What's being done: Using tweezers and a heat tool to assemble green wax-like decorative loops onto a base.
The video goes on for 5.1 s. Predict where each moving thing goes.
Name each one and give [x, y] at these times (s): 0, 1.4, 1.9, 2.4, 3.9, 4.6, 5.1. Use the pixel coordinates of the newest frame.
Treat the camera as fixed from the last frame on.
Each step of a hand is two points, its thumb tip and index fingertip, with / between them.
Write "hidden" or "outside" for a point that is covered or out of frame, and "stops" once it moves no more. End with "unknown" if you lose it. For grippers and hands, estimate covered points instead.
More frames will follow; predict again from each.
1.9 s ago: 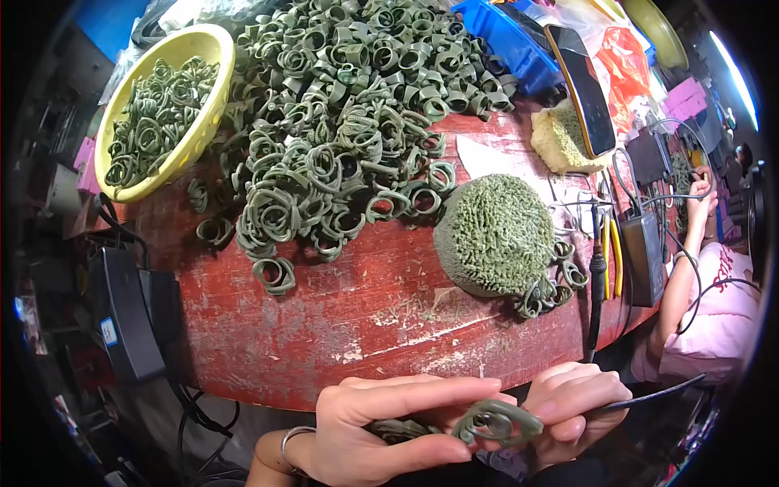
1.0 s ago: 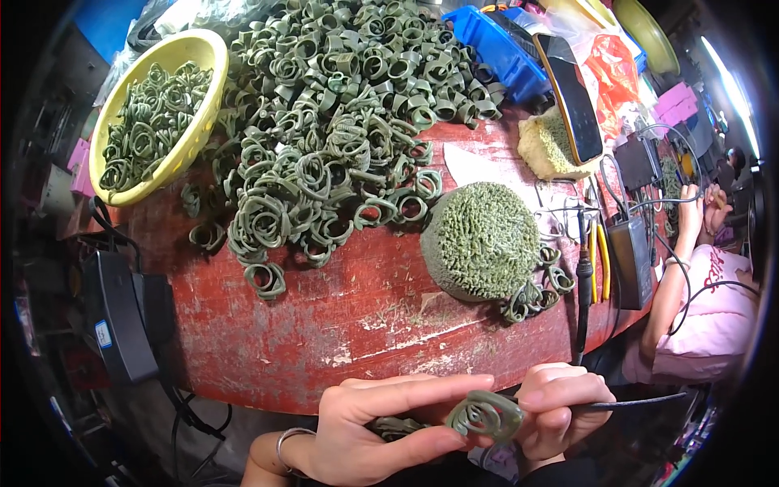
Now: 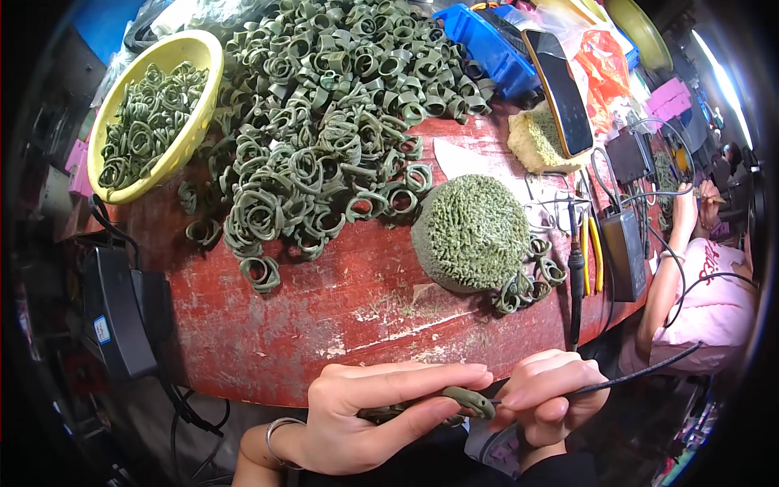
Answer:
green wax openwork ring: [469, 402] [500, 397] [505, 391] [479, 380] [495, 406] [502, 418] [513, 415]
thin dark metal carving knife: [596, 386] [553, 381] [555, 370] [558, 368] [568, 445] hidden hidden
small bunch of green wax rings: [385, 413] [385, 394] [402, 394] [393, 407] [393, 441] [403, 449] [406, 434]
left hand: [445, 405]/[477, 367] [464, 385]/[460, 370] [470, 388]/[462, 372] [464, 408]/[447, 393] [462, 422]/[464, 407] [463, 427]/[473, 409] [465, 426]/[474, 409]
right hand: [571, 424]/[528, 395] [532, 406]/[529, 367] [544, 380]/[521, 357] [541, 382]/[516, 326] [496, 450]/[525, 428] [505, 456]/[528, 437] [512, 447]/[503, 424]

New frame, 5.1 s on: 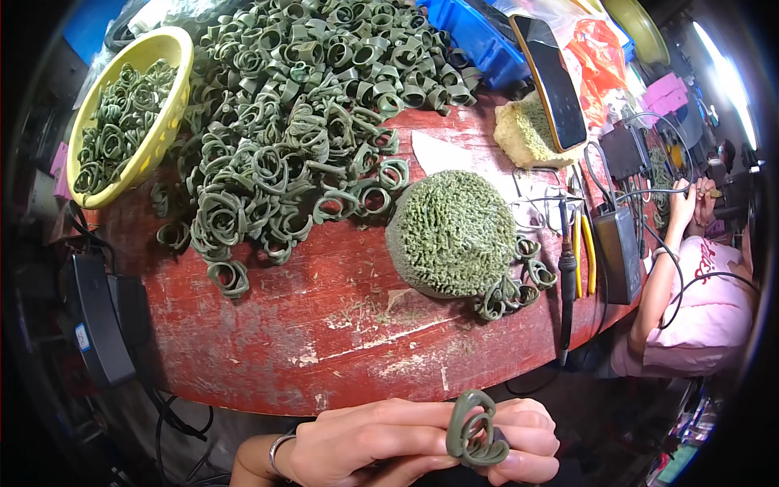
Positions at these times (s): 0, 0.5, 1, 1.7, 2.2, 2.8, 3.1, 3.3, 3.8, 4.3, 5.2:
green wax openwork ring: [476, 431] [466, 417] [468, 423] [460, 425] [453, 419] [464, 419] [463, 417] [471, 421] [470, 417] [473, 412] [475, 403]
thin dark metal carving knife: hidden [522, 437] [509, 395] [551, 401] [537, 397] [539, 440] [538, 429] [550, 423] [548, 380] [545, 400] [551, 419]
small bunch of green wax rings: [360, 452] [361, 436] [363, 420] [371, 425] [365, 419] [372, 423] [370, 421] [377, 422] [377, 413] [380, 409] [379, 402]
left hand: [425, 442]/[430, 427] [441, 430]/[450, 418] [444, 429]/[442, 388] [450, 434]/[428, 402] [434, 432]/[424, 396] [429, 431]/[418, 401] [432, 428]/[426, 398] [435, 429]/[431, 399] [445, 421]/[439, 390] [445, 417]/[443, 388] [440, 407]/[437, 378]
right hand: [479, 463]/[466, 440] [494, 454]/[511, 423] [494, 420]/[477, 403] [548, 422]/[519, 405] [538, 417]/[513, 399] [518, 448]/[520, 420] [529, 449]/[516, 426] [544, 443]/[524, 420] [563, 401]/[518, 395] [539, 425]/[511, 406] [555, 434]/[528, 412]

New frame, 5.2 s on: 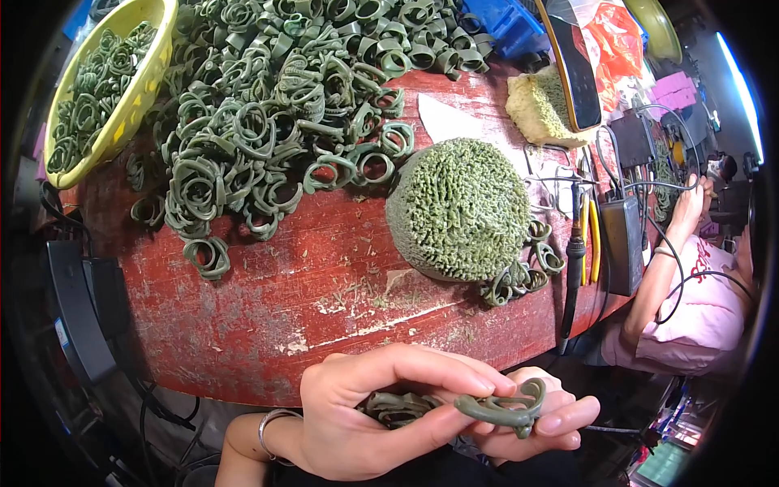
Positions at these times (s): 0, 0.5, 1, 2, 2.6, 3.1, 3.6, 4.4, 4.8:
green wax openwork ring: [504, 408] [501, 403] [496, 408] [506, 421] [477, 389] [469, 419] [463, 415] [454, 435] [471, 424]
thin dark metal carving knife: [576, 425] [571, 430] [570, 422] [580, 416] [587, 371] [541, 415] [549, 466] [531, 469] [532, 470]
small bunch of green wax rings: [400, 408] [396, 406] [394, 408] [409, 418] [381, 426] [366, 462] [357, 469] outside outside
left hand: [470, 414]/[471, 383] [460, 408]/[468, 380] [461, 412]/[468, 384] [478, 419]/[489, 393] [447, 403]/[456, 389] [432, 417]/[428, 412] [433, 414]/[424, 422] [455, 450]/[447, 452] [434, 441]/[436, 436]
right hand: [579, 441]/[552, 416] [533, 446]/[544, 408] [553, 449]/[540, 412] [565, 436]/[536, 396] [611, 380]/[576, 358] [476, 404]/[503, 384] [517, 478]/[533, 428] [470, 458]/[492, 438] [491, 468]/[523, 439]

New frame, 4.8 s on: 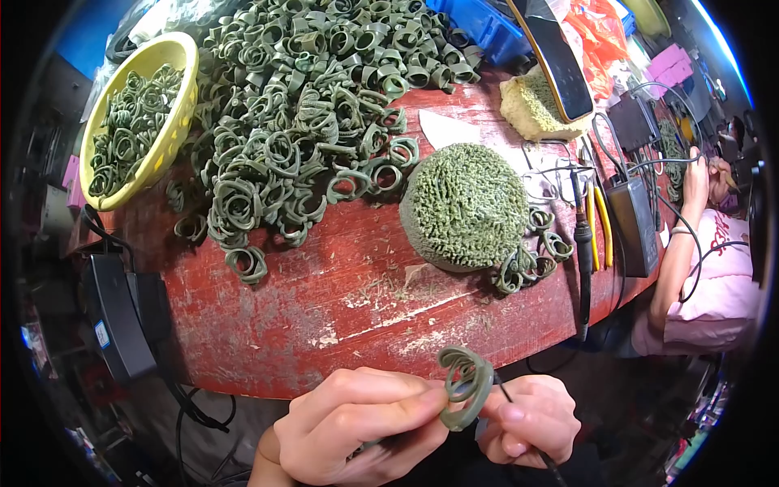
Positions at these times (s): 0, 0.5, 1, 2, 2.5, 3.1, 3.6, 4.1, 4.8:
green wax openwork ring: [466, 387] [462, 383] [465, 383] [472, 372] [474, 371] [472, 369] [471, 366] stops
thin dark metal carving knife: [531, 436] [558, 409] [566, 381] [578, 381] [588, 372] [590, 363] [594, 357] [598, 374] [590, 392]
small bunch of green wax rings: [362, 449] [369, 432] [367, 415] [379, 403] [382, 400] [380, 396] [379, 393] [384, 383] [387, 379]
left hand: [437, 409]/[429, 391] [430, 391]/[414, 385] [437, 390]/[419, 380] [444, 385]/[425, 374] [441, 385]/[428, 373] unknown
right hand: [491, 435]/[517, 401] [534, 432]/[535, 384] [562, 408]/[526, 381] [586, 412]/[546, 386] [600, 400]/[540, 378] [600, 390]/[537, 371] [594, 391]/[527, 371] [593, 405]/[553, 376] [583, 425]/[553, 376]

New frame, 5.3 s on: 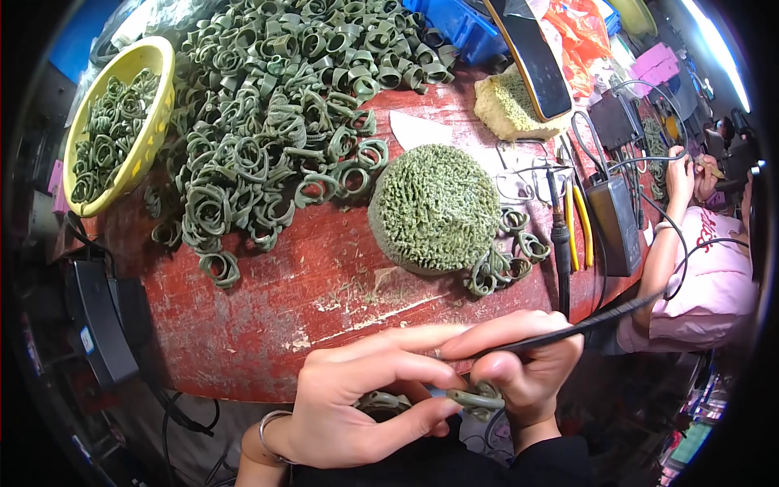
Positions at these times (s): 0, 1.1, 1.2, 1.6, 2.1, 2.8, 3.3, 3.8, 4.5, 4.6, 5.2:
green wax openwork ring: [476, 396] [420, 374] [420, 374] [421, 389] [434, 382] [475, 400] [453, 416] [451, 415] [450, 407] [449, 406] [438, 387]
thin dark metal carving knife: [562, 334] [562, 384] [556, 403] [527, 447] [545, 426] [553, 436] [551, 430] [550, 423] [542, 412] [541, 408] [537, 417]
small bunch of green wax rings: [383, 403] [339, 422] [341, 425] hidden hidden hidden hidden hidden hidden hidden hidden
left hand: [452, 403]/[448, 378] [416, 398]/[387, 360] [397, 392]/[370, 354] [405, 401]/[381, 375] [409, 398]/[406, 380] [425, 406]/[425, 402] [406, 405]/[400, 405] [417, 406]/[409, 415] [413, 400]/[408, 401] [415, 401]/[410, 400] [416, 391]/[414, 382]
right hand: [478, 352]/[464, 331] [571, 411]/[521, 377] [547, 424]/[516, 385] [503, 456]/[500, 412] [503, 427]/[512, 395] [515, 403]/[481, 404] [491, 403]/[478, 398] [554, 435]/[518, 404] [550, 424]/[511, 393] [556, 433]/[512, 401] [554, 421]/[510, 397]

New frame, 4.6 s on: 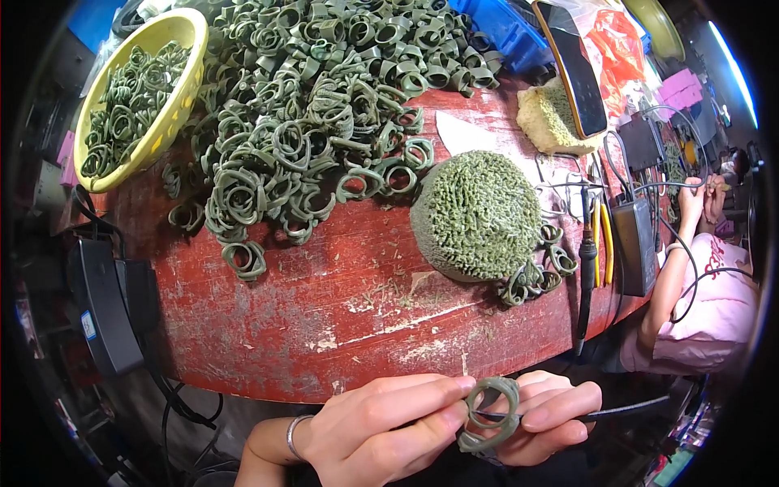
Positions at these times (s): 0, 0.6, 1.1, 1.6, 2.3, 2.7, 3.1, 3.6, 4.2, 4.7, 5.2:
green wax openwork ring: [491, 415] [481, 396] [486, 400] [480, 387] [504, 379] [499, 377] [499, 372] [504, 366] [482, 367] [496, 380] [460, 401]
thin dark metal carving knife: [572, 418] [568, 426] [572, 412] [568, 387] [554, 392] [549, 386] [547, 385] [547, 376] [573, 388] [553, 371] [528, 412]
small bunch of green wax rings: hidden hidden hidden hidden [399, 422] [390, 415] [399, 408] [409, 400] [394, 399] [394, 409] [380, 405]
left hand: [455, 409]/[461, 411] [456, 400]/[464, 393] [454, 413]/[471, 389] [462, 394]/[457, 382] [473, 401]/[464, 383] [472, 401]/[457, 383] [477, 396]/[460, 375] [488, 397]/[469, 368] [471, 397]/[456, 367] [468, 405]/[459, 366] [450, 387]/[442, 353]
right hand: [584, 441]/[544, 410] [583, 430]/[545, 406] [587, 432]/[541, 408] [597, 406]/[535, 394] [495, 397]/[530, 376] [487, 402]/[521, 376] [490, 400]/[518, 374] [510, 390]/[524, 367] [566, 383]/[550, 339] [493, 386]/[518, 350] [466, 432]/[490, 406]

